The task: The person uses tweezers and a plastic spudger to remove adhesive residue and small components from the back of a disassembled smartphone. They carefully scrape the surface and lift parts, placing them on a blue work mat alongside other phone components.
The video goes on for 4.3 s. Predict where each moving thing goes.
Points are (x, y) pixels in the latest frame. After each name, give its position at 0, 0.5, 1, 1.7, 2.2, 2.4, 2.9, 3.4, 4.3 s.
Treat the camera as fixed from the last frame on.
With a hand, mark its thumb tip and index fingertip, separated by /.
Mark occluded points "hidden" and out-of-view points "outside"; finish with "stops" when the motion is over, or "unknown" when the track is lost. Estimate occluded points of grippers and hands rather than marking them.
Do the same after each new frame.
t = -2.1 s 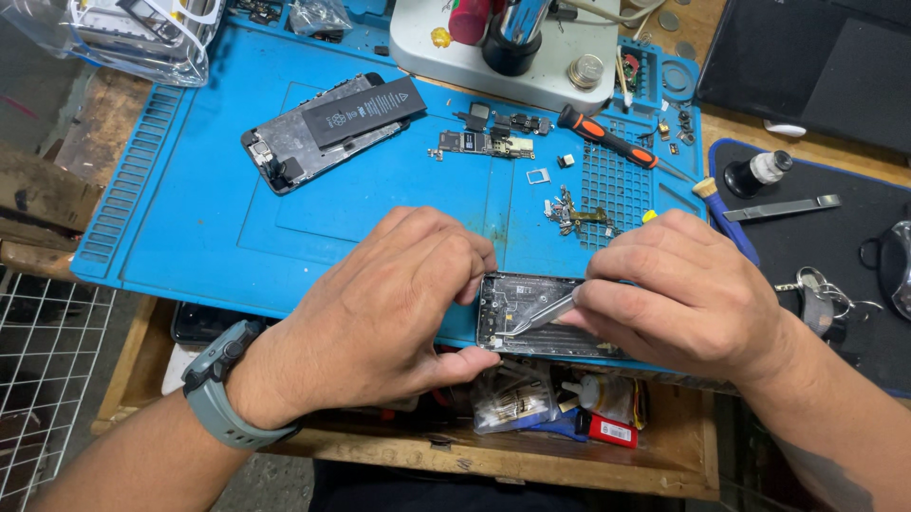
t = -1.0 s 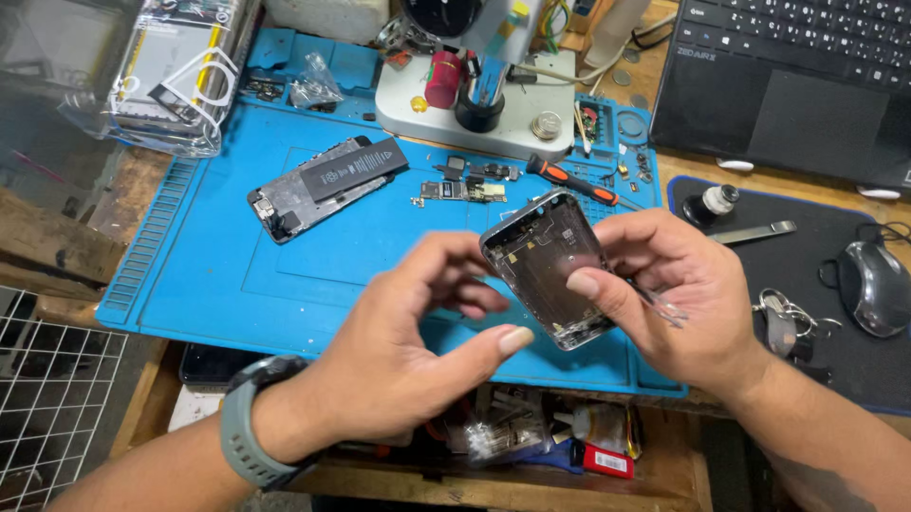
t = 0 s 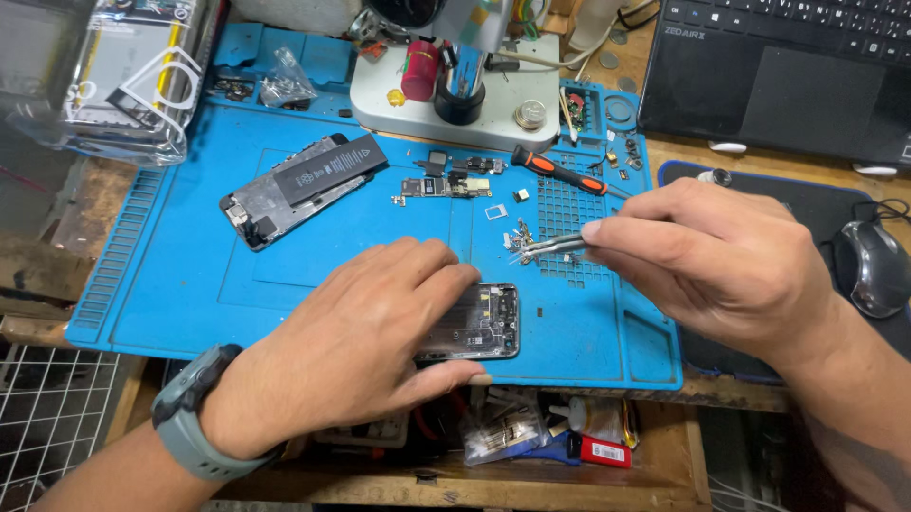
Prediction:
curved metal tweezers: (569, 245) (561, 283) (579, 278) (566, 280) (561, 283) (560, 283) (557, 286) (550, 295) (558, 287)
left hand: (479, 373)/(466, 282) (464, 365)/(462, 264) (465, 363)/(465, 273) (465, 352)/(450, 269) (465, 354)/(444, 273) (464, 352)/(439, 277) (463, 354)/(433, 283) (463, 351)/(422, 295) (461, 354)/(431, 283)
right hand: (597, 256)/(594, 225) (578, 289)/(577, 260) (590, 273)/(603, 265) (562, 298)/(583, 284) (559, 302)/(574, 284) (560, 299)/(573, 284) (575, 301)/(565, 285) (571, 306)/(564, 296) (557, 298)/(570, 283)

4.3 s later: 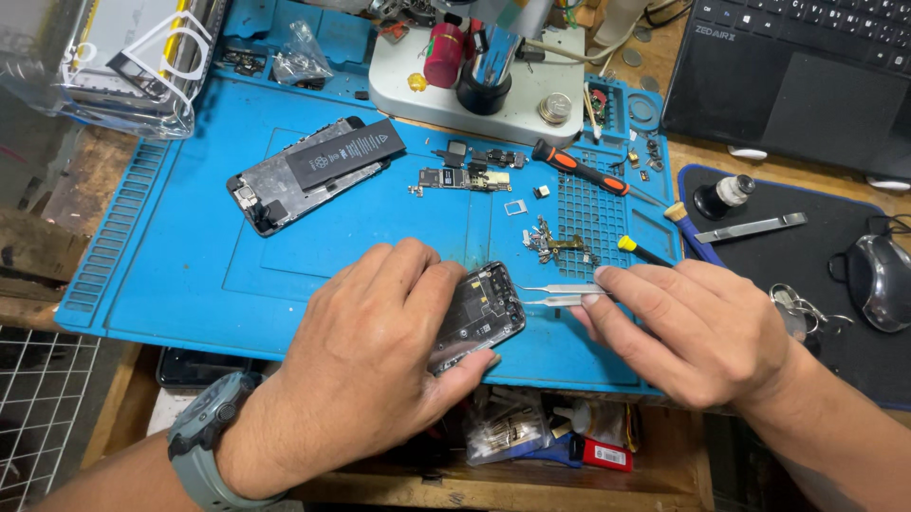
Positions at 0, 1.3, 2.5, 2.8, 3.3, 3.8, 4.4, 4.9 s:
smartphone back housing: (464, 317) (460, 317) (498, 351) (537, 365) (541, 357) stops
curved metal tweezers: (584, 294) (570, 299) (711, 233) (699, 336) (641, 376) (621, 385) (615, 384) (608, 391)
left hand: (482, 360)/(455, 285) (485, 359)/(452, 283) (427, 414)/(452, 379) (511, 435)/(512, 399) (526, 419)/(529, 377) stops
right hand: (582, 306)/(597, 291) (584, 314)/(586, 305) (673, 332)/(685, 213) (661, 371)/(646, 306) (613, 368)/(600, 349) (586, 369)/(582, 352) (582, 368)/(577, 353) (577, 371)/(573, 363)

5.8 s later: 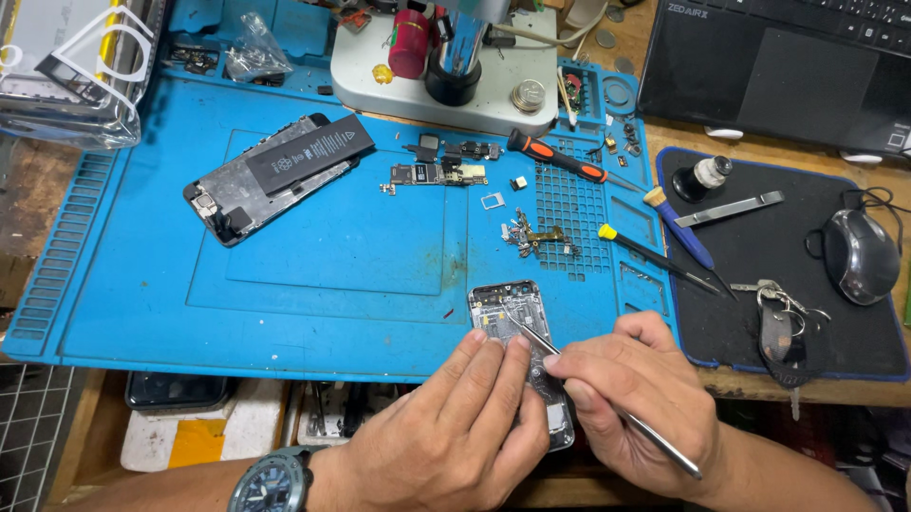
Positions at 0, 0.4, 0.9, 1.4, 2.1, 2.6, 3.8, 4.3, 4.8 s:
curved metal tweezers: (601, 394) (605, 389) (593, 407) (600, 378) (600, 386) (593, 392) (597, 357) stops
right hand: (570, 375)/(564, 362) (569, 373)/(564, 364) (558, 380)/(555, 368) (575, 370)/(566, 360) (573, 371)/(567, 360) (558, 382)/(551, 366) (573, 369)/(563, 351) stops

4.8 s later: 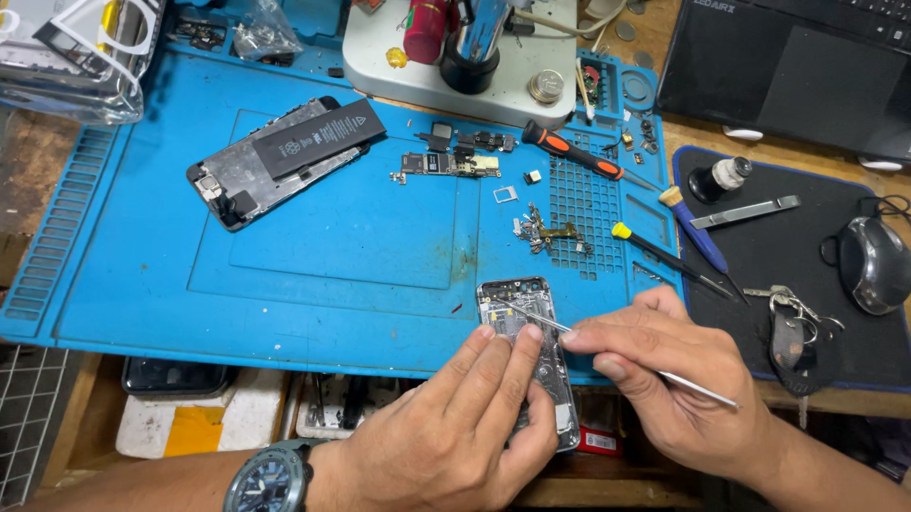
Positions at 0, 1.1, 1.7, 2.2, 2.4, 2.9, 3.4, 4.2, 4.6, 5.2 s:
smartphone back housing: (544, 358) (535, 353) (534, 353) (534, 352) (534, 350) (534, 352) (533, 351) (533, 353) (529, 344) (558, 327)
curved metal tweezers: (615, 353) (614, 364) (611, 370) (604, 381) (603, 384) (599, 390) (603, 372) (604, 382) (585, 399) (601, 421)
left hand: (528, 420)/(518, 386) (529, 430)/(528, 384) (529, 427)/(528, 384) (530, 430)/(531, 384) (528, 429)/(530, 383) (528, 429)/(531, 386) (528, 429)/(531, 383) (528, 433)/(530, 387) (506, 434)/(507, 386) (544, 436)/(544, 390)
right hand: (598, 367)/(579, 342) (589, 363)/(574, 338) (583, 362)/(569, 339) (572, 370)/(564, 347) (570, 370)/(564, 347) (569, 375)/(561, 349) (574, 368)/(562, 342) (569, 362)/(562, 342) (554, 371)/(550, 351) (570, 384)/(564, 361)

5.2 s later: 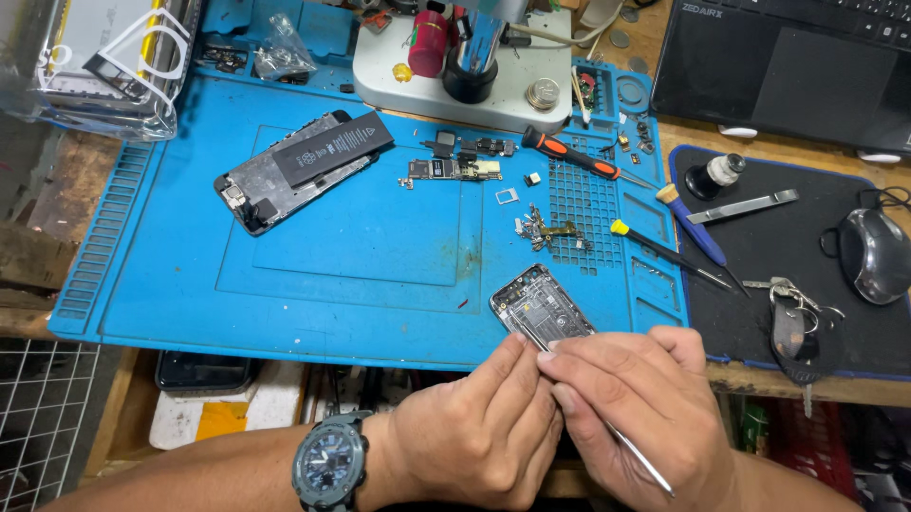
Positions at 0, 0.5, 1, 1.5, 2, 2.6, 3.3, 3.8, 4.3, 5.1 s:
smartphone back housing: (552, 321) (556, 315) (556, 320) (562, 338) (554, 325) (554, 323) stops
curved metal tweezers: (594, 407) (595, 403) (609, 402) (614, 383) (605, 405) (596, 424) (600, 422) (599, 412) (616, 413) (620, 412)
left hand: (542, 426)/(541, 382) (548, 424)/(541, 378) (565, 426)/(552, 383) (530, 373)/(537, 258) (526, 373)/(510, 265) (497, 359)/(486, 276) stops
right hand: (564, 374)/(556, 352) (566, 369)/(559, 350) (577, 375)/(567, 354) (584, 372)/(568, 348) (574, 391)/(560, 370) (567, 405)/(557, 385) (569, 398)/(557, 377) (574, 387)/(562, 367) (587, 395)/(570, 381) (590, 395)/(572, 377)

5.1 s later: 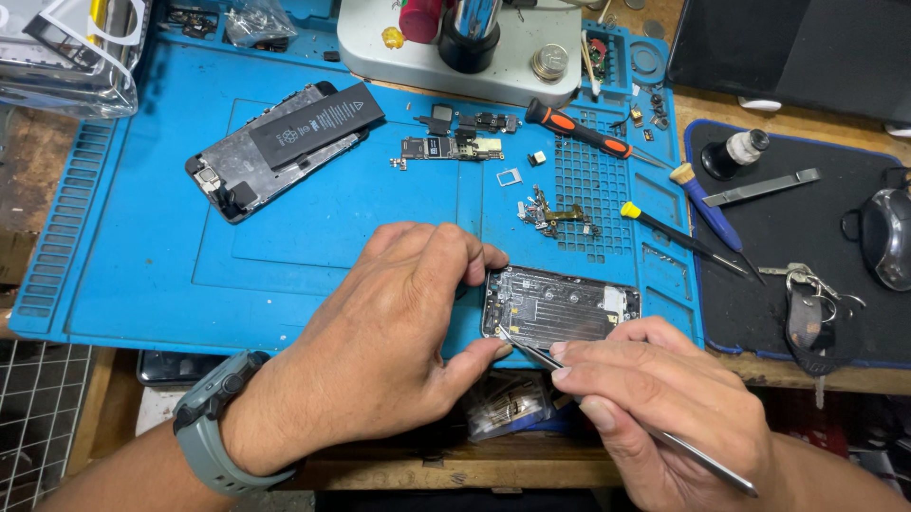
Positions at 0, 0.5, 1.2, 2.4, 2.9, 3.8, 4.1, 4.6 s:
curved metal tweezers: (626, 411) (615, 421) (620, 416) (586, 425) (590, 426) (573, 427) (577, 426) (569, 428)
right hand: (594, 393)/(575, 373) (578, 398)/(565, 378) (586, 402)/(573, 376) (565, 410)/(555, 390) (561, 405)/(555, 384) (553, 407)/(547, 390) (554, 404)/(551, 388) (548, 411)/(545, 392)

